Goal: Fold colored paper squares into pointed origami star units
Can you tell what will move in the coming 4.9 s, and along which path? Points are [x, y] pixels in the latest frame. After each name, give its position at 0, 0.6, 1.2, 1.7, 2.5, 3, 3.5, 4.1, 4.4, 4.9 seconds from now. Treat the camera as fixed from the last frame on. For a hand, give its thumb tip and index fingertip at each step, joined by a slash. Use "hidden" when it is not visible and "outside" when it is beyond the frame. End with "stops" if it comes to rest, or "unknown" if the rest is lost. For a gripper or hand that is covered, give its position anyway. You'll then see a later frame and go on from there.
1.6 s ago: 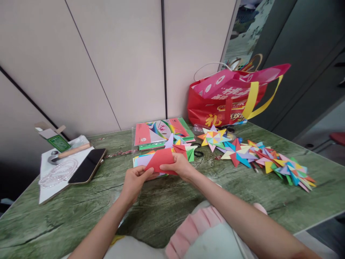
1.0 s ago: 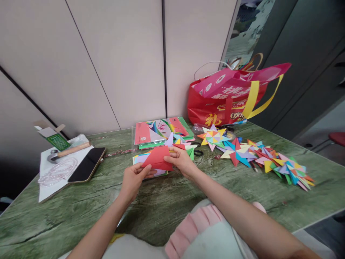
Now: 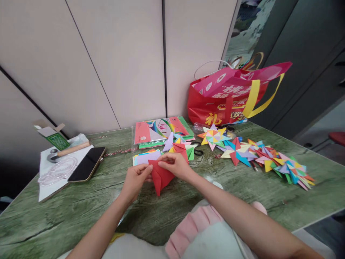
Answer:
red origami paper: [160, 176] [157, 179] [157, 180] [157, 182] [157, 182] [157, 184] [156, 186] [157, 187] stops
left hand: [156, 167]/[158, 168] [153, 164]/[155, 169] [153, 165]/[156, 168] [155, 167]/[156, 168] [155, 168]/[155, 166] [154, 168]/[153, 172] [155, 168]/[153, 174] [157, 173]/[157, 179] stops
right hand: [158, 164]/[157, 162] [157, 166]/[153, 170] [156, 169]/[156, 169] [157, 174]/[159, 167] [157, 175]/[155, 168] [157, 179]/[155, 168] [156, 181]/[155, 168] [155, 170]/[155, 169] [154, 169]/[156, 170] [155, 163]/[157, 170]

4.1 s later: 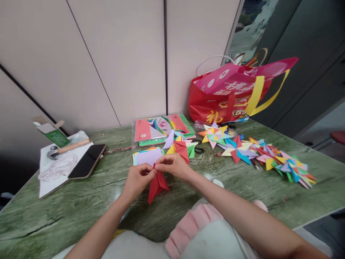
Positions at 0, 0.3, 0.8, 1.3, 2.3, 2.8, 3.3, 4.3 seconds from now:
left hand: [157, 171]/[157, 176] [158, 171]/[157, 177] [159, 171]/[156, 178] [157, 166]/[157, 167] [154, 166]/[152, 170] [154, 165]/[152, 170] [157, 168]/[155, 171] [154, 165]/[155, 169]
right hand: [155, 167]/[155, 166] [154, 167]/[157, 168] [155, 161]/[157, 168] [156, 169]/[153, 163] [159, 175]/[156, 168] [156, 176]/[156, 170] stops

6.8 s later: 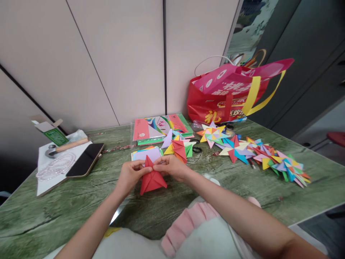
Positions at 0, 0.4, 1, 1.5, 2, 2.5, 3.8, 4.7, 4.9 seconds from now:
left hand: [153, 168]/[151, 167] [154, 169]/[149, 159] [153, 169]/[149, 163] [156, 171]/[153, 168] [154, 166]/[155, 168] [150, 164]/[151, 166] [150, 165]/[150, 165] [153, 166]/[151, 162] [158, 170]/[155, 176]

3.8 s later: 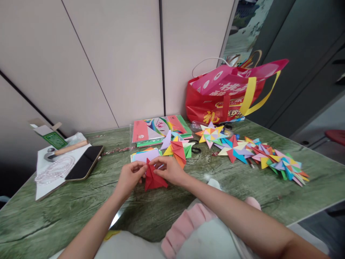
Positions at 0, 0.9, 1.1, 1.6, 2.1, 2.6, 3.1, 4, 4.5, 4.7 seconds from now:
red origami paper: [154, 178] [154, 181] [153, 179] [152, 184] [152, 187] [154, 187] [150, 181] [147, 174] [147, 171] [149, 169]
left hand: [149, 167]/[149, 167] [152, 167]/[151, 164] [157, 171]/[154, 178] [159, 175]/[145, 185] [159, 177]/[147, 187] [160, 179]/[152, 187] [155, 170]/[152, 178] [152, 169]/[152, 169] [155, 174]/[155, 171] [153, 166]/[155, 171]
right hand: [155, 172]/[149, 166] [151, 167]/[153, 166] [152, 164]/[154, 165] [151, 167]/[155, 170] [152, 162]/[159, 172] [149, 173]/[155, 173] [152, 173]/[156, 164] [154, 174]/[151, 167] [154, 173]/[156, 163] [155, 172]/[156, 165]

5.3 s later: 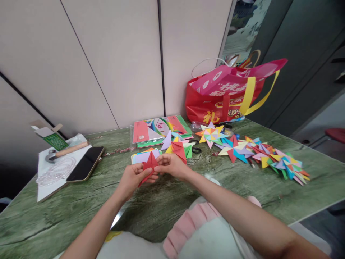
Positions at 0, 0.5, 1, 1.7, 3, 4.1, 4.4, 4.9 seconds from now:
left hand: [155, 169]/[155, 170] [156, 171]/[156, 166] [157, 173]/[155, 161] [157, 173]/[157, 170] [155, 169]/[156, 170] [160, 181]/[162, 168] [156, 168]/[161, 167] [161, 181]/[159, 165]
right hand: [154, 171]/[156, 164] [156, 162]/[163, 158] [157, 160]/[159, 157] [153, 167]/[154, 165] [155, 170]/[154, 164] [157, 164]/[153, 162] [156, 163]/[156, 161] [154, 167]/[153, 161]

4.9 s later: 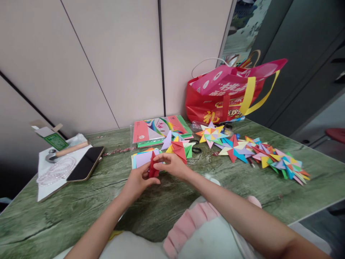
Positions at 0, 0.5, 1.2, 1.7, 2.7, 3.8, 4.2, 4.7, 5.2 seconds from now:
red origami paper: [153, 168] [152, 172] [152, 173] [149, 173] [146, 176] [144, 171] [144, 174] [146, 175] [147, 176]
left hand: [161, 181]/[159, 164] [154, 167]/[154, 160] [151, 165]/[149, 158] [148, 163]/[146, 160] [152, 167]/[152, 166] [151, 165]/[151, 165] [151, 166]/[151, 173] [151, 166]/[150, 161] [149, 166]/[146, 162]
right hand: [154, 167]/[154, 161] [157, 171]/[149, 164] [157, 159]/[156, 161] [159, 161]/[151, 161] [153, 172]/[153, 166] [154, 169]/[149, 157] [151, 173]/[148, 164] [152, 169]/[146, 160] [153, 168]/[148, 162]

